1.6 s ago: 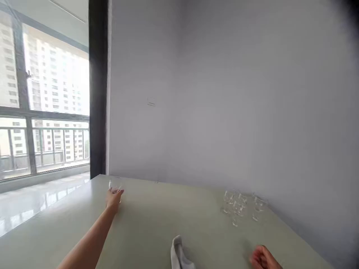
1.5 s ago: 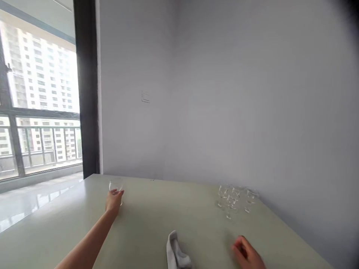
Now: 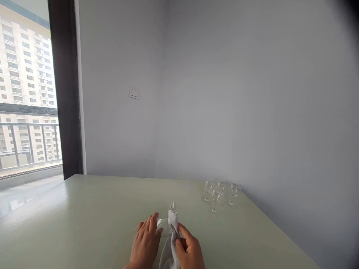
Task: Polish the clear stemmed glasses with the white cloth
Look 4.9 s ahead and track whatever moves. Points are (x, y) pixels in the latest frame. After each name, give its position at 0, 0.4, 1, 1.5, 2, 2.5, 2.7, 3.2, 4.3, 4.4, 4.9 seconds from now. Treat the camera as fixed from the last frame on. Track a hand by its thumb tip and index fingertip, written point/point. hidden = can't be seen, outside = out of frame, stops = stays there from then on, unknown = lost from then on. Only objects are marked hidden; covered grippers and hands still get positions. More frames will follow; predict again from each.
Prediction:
white cloth: (171, 241) (172, 242) (173, 243) (174, 244) (179, 246) (178, 248) (180, 245) (170, 254) (174, 225) (181, 225) (184, 217)
clear stemmed glass: (159, 226) (166, 237) (169, 233) (173, 227) (171, 241) (170, 237) (173, 233) (168, 240) (170, 236) (176, 236) (178, 228)
left hand: (157, 227)/(158, 216) (154, 235)/(163, 224) (165, 238)/(166, 228) (162, 231)/(168, 224) (167, 244)/(165, 256) (166, 245)/(162, 252) (167, 239)/(166, 244) (164, 249)/(156, 249) (169, 249)/(162, 261) (171, 254)/(165, 265) (176, 236)/(173, 249)

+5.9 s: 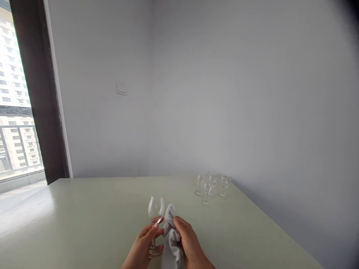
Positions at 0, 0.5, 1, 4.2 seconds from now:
white cloth: (171, 239) (164, 243) (163, 240) (172, 239)
clear stemmed glass: (155, 219) (144, 218) (141, 222) (219, 195)
left hand: (158, 222)/(164, 220) (150, 216)/(158, 225) (153, 220)/(154, 231) (147, 221)/(144, 211)
right hand: (171, 219)/(168, 231) (168, 225)/(164, 240) (164, 235)/(161, 225) outside/(158, 254)

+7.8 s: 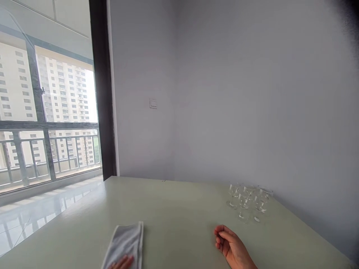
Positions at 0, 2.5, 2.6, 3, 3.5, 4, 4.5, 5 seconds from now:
white cloth: hidden (246, 245) (231, 239) (224, 235) (229, 230) (234, 231) (212, 222) (224, 245)
clear stemmed glass: (244, 206) (244, 206) (244, 206) (244, 206) (240, 202) (205, 210) (192, 218) (177, 212)
right hand: (218, 232)/(217, 231) (254, 258)/(243, 246) (238, 249)/(229, 243) (228, 245)/(221, 239) (225, 248)/(223, 242) (240, 227)/(235, 231) (220, 209)/(214, 213) (253, 209)/(254, 209)

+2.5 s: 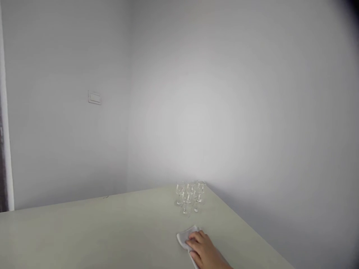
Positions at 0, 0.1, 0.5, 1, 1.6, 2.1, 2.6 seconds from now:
white cloth: (188, 241) (176, 241) (172, 240) (177, 231) (179, 232) (157, 234) (167, 255)
clear stemmed glass: (186, 203) (186, 203) (186, 203) (185, 200) (147, 225) (130, 242) (109, 243)
right hand: (192, 253)/(184, 245) (180, 251)/(173, 249) (172, 252)/(167, 247) (171, 255)/(169, 248) (182, 228)/(178, 234) (162, 218)/(157, 224) (193, 204)/(195, 203)

